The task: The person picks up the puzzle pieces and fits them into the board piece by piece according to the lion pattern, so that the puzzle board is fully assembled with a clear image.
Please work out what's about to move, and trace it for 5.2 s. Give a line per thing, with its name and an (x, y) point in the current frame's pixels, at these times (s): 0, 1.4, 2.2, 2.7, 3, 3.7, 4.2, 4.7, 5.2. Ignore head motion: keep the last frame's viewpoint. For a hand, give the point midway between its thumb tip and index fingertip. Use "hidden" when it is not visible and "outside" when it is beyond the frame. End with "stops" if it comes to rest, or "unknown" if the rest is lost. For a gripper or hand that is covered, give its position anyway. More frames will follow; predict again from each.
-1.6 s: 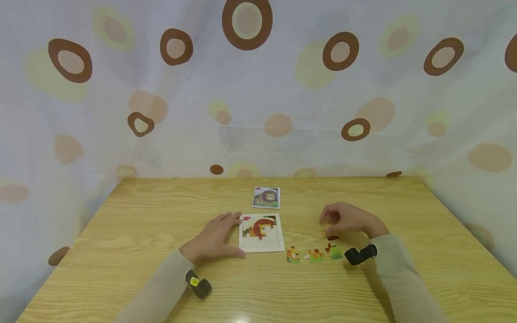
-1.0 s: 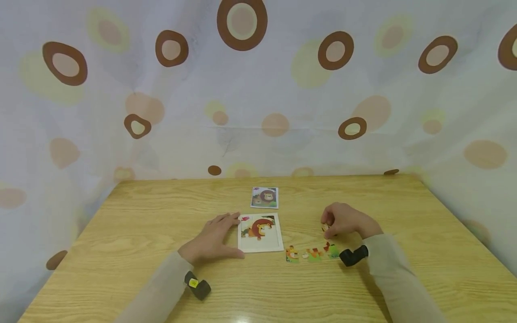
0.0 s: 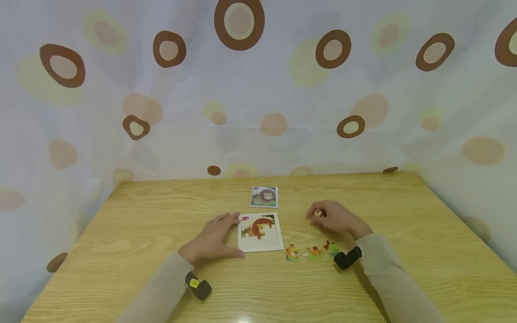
lion face puzzle piece: (319, 214) (272, 224) (271, 225) (269, 227) stops
right hand: (312, 216) (272, 222) (268, 220) (269, 224) (270, 223) (272, 225) (274, 225) (276, 223) (287, 227)

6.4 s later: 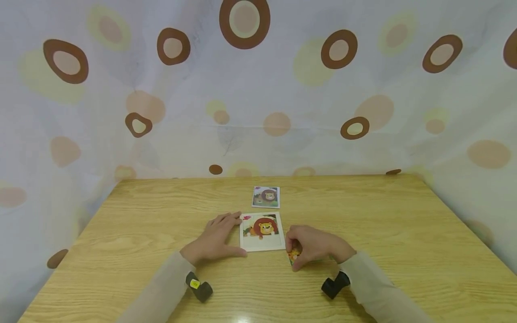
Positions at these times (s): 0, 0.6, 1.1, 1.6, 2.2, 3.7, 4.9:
orange lion cub puzzle piece: (294, 254) (293, 246) (276, 236) (259, 237) (252, 238) stops
right hand: (297, 257) (293, 246) (275, 235) (260, 238) (252, 239) (256, 240) (309, 234)

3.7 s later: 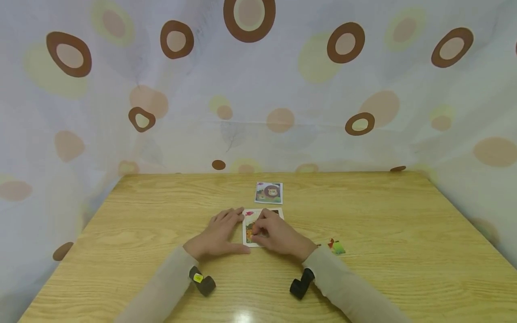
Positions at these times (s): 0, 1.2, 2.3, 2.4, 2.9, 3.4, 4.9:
orange and green lion body puzzle piece: hidden (318, 250) (310, 243) (307, 241) (295, 238) (289, 236) (266, 235)
right hand: (259, 236) (312, 231) (316, 240) (313, 237) (301, 232) (295, 230) (272, 231)

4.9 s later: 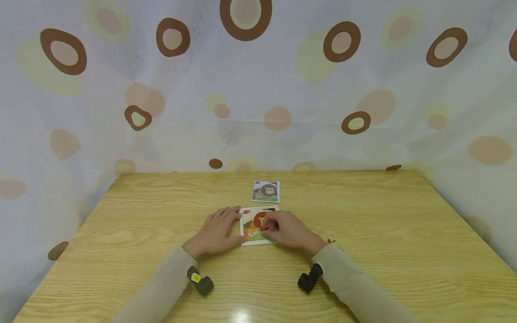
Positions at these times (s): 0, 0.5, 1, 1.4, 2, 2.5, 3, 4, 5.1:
right hand: (268, 229) (265, 229) (266, 231) (266, 229) (264, 230) (265, 232) (275, 230) (322, 234) (326, 236)

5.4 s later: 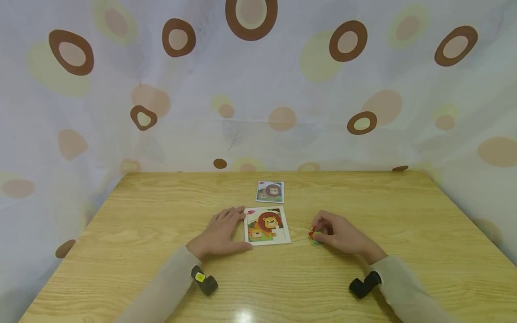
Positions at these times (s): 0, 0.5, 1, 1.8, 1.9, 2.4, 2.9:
green and brown corner puzzle piece: (316, 236) (299, 232) (291, 231) (280, 232) stops
right hand: (316, 230) (302, 225) (293, 223) (281, 227) stops

